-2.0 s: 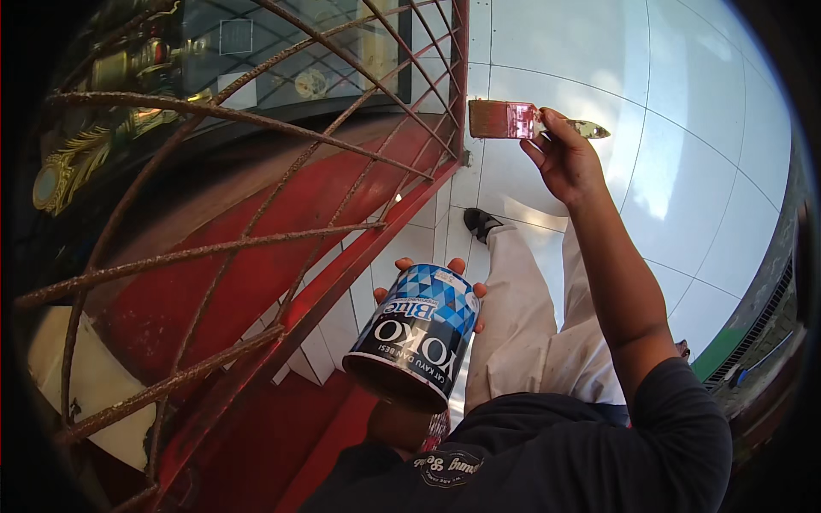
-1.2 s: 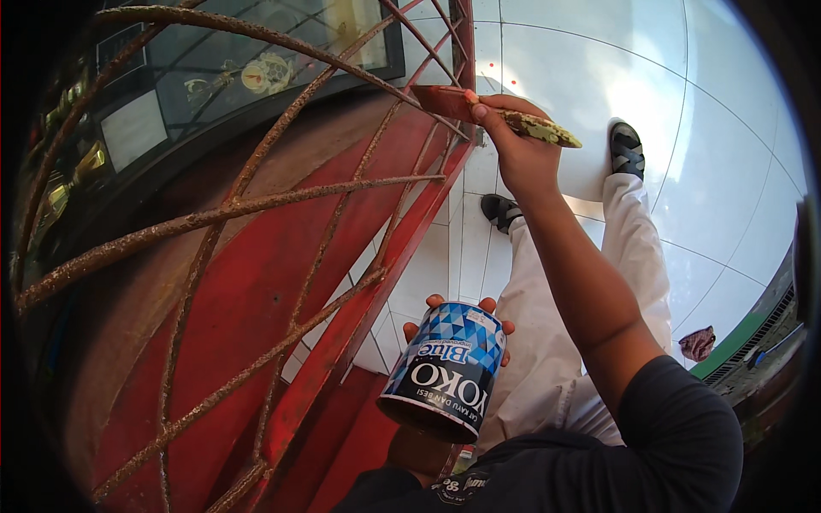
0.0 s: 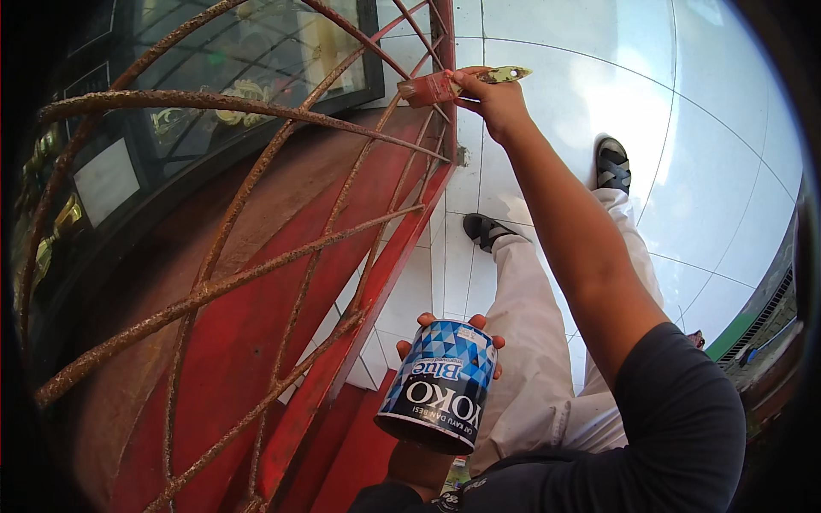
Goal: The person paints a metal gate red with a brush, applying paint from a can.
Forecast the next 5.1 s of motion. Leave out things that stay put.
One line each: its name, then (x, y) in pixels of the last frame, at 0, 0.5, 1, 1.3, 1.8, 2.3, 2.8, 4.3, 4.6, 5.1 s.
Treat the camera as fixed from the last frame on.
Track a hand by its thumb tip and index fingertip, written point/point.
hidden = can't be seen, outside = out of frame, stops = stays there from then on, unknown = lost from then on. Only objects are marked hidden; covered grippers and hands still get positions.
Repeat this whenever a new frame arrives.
blue and black paint can: (437, 386) (441, 382) (444, 388) (442, 390) (445, 395) (447, 400) (449, 398) (447, 511) outside outside
red-stained paintbrush: (463, 83) (462, 96) (462, 124) (453, 126) (421, 86) (465, 126) (468, 123) (757, 248) hidden hidden
right hand: (452, 77)/(453, 78) (461, 89)/(457, 88) (457, 115)/(454, 111) (453, 116)/(448, 109) (429, 69)/(421, 65) (461, 118)/(457, 114) (457, 112)/(459, 109) (773, 252)/(757, 231) unknown

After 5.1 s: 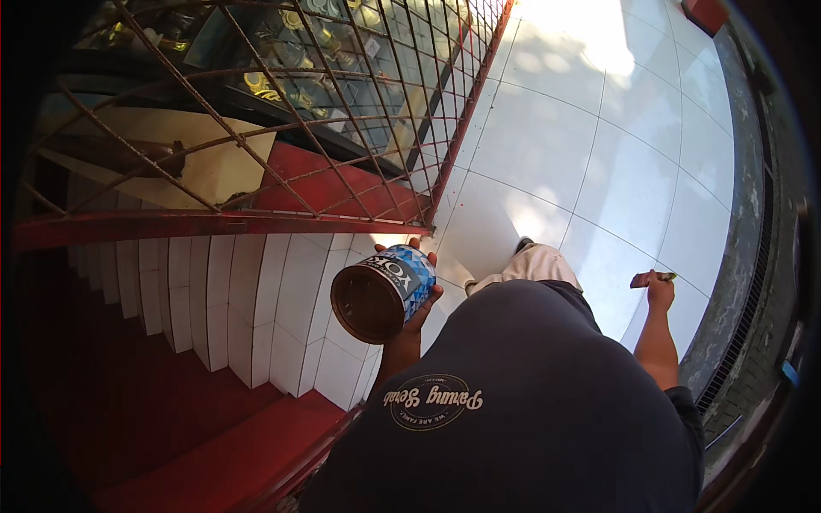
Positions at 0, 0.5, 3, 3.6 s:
blue and black paint can: (382, 294) (419, 296) (458, 294) (460, 289)
red-stained paintbrush: (653, 278) (676, 284) (416, 341) (414, 345)
left hand: (362, 278)/(375, 248) (396, 285)/(407, 249) (419, 329)/(414, 299) (420, 323)/(415, 292)
right hand: (654, 270)/(654, 279) (667, 295)/(676, 296) (421, 355)/(416, 348) (414, 353)/(411, 351)

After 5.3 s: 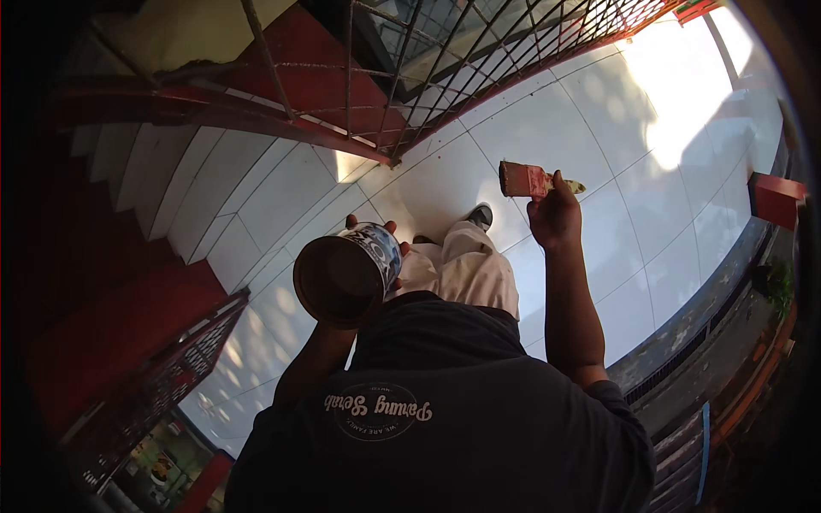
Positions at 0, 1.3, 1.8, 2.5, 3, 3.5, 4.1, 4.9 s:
blue and black paint can: (346, 274) (386, 205) (386, 201) (388, 197) (392, 194) (390, 198) stops
red-stained paintbrush: (541, 182) (459, 135) (467, 123) (482, 118) (486, 112) (459, 100) (480, 106) (477, 125)
left hand: (323, 249)/(357, 219) (375, 182)/(397, 183) (375, 176)/(397, 179) (377, 172)/(400, 176) (382, 169)/(405, 174) (380, 170)/(406, 176) stops
right hand: (556, 177)/(546, 179) (465, 134)/(461, 132) (473, 124)/(472, 121) (488, 115)/(485, 113) (486, 111)/(489, 107) (456, 107)/(460, 102) (477, 104)/(479, 101) (483, 120)/(479, 119)

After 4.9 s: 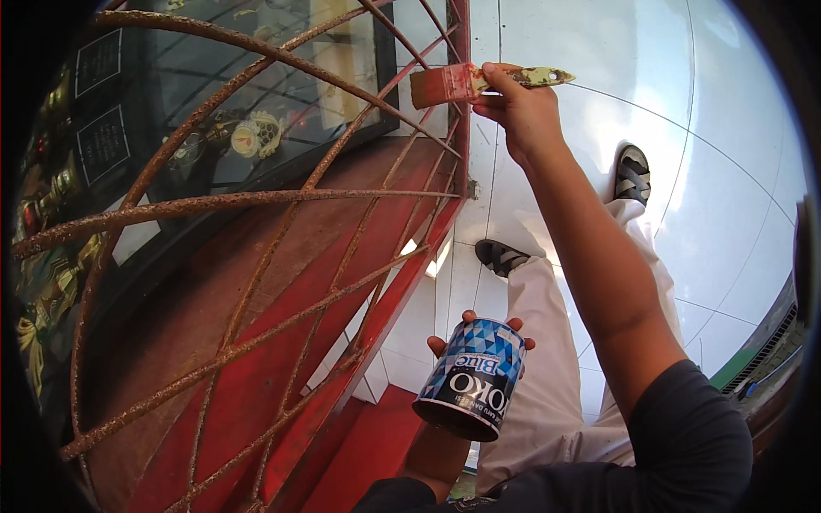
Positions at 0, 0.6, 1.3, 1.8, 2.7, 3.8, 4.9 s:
blue and black paint can: (471, 378) (473, 373) (475, 373) (579, 289) (612, 269) (599, 264) (514, 243)
red-stained paintbrush: (488, 81) (475, 76) (610, 151) hidden (626, 453) (677, 406) (593, 109)
left hand: (428, 337)/(467, 313) (432, 333)/(470, 307) (435, 331)/(470, 306) (513, 236)/(552, 195) (524, 217)/(562, 167) (513, 214)/(549, 171) (470, 220)/(473, 182)
right hand: (483, 65)/(478, 67) (472, 65)/(468, 67) (621, 144)/(612, 144) unknown

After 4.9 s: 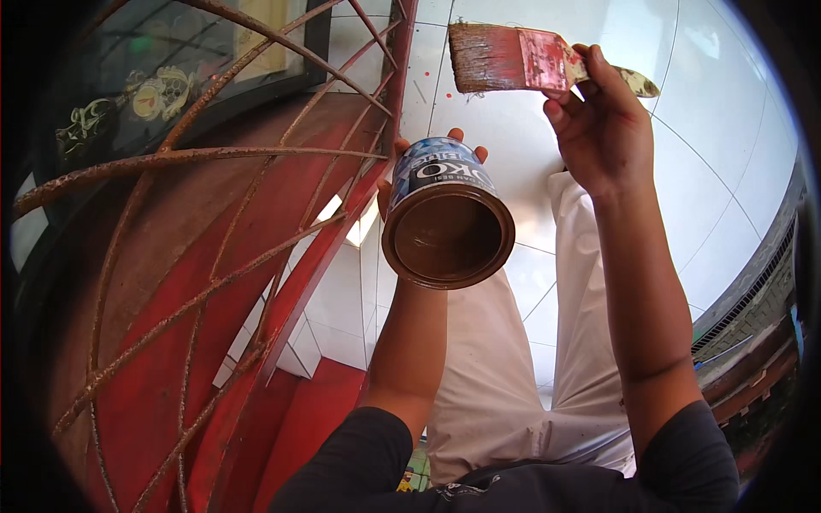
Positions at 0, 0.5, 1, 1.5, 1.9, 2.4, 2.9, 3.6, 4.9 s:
blue and black paint can: (445, 213) (422, 279) (423, 276) (430, 273) (426, 279) (427, 282) (423, 284) stops
red-stained paintbrush: (557, 65) (432, 82) (425, 49) (434, 73) (437, 71) (456, 61) (438, 102) (441, 74) (458, 94)
left hand: (393, 184)/(399, 140) (374, 253)/(393, 219) (373, 250)/(392, 216) (377, 250)/(398, 216) (376, 254)/(398, 222) (377, 258)/(397, 226) (379, 261)/(398, 231) (376, 257)/(395, 229) (374, 256)/(393, 226)
right hand: (599, 59)/(570, 51) (442, 72)/(434, 75) (428, 39)/(425, 45) (440, 63)/(436, 72) (446, 63)/(441, 68) (459, 50)/(456, 57) (444, 96)/(439, 99) (434, 68)/(443, 77) (466, 88)/(461, 95)

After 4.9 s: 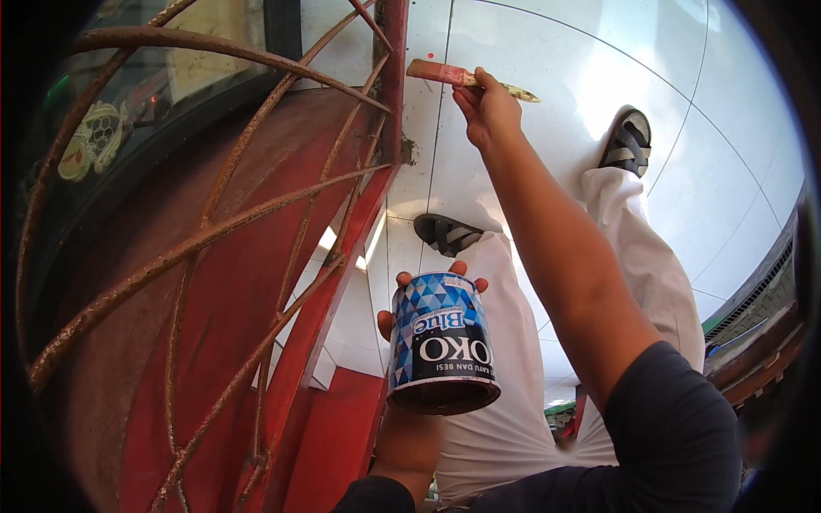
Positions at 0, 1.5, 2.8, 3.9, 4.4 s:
blue and black paint can: (443, 342) (530, 311) (559, 320) (533, 301) (468, 317)
red-stained paintbrush: (471, 80) (650, 382) (551, 459) (575, 479) (528, 261)
left hand: (379, 316)/(402, 273) (473, 308)/(491, 272) (484, 305)/(498, 293) (461, 297)/(467, 287) (423, 327)/(430, 304)
right hand: (482, 73)/(474, 81) (717, 438)/(681, 376) (535, 444)/(537, 446) (558, 476)/(564, 471) (568, 280)/(542, 252)

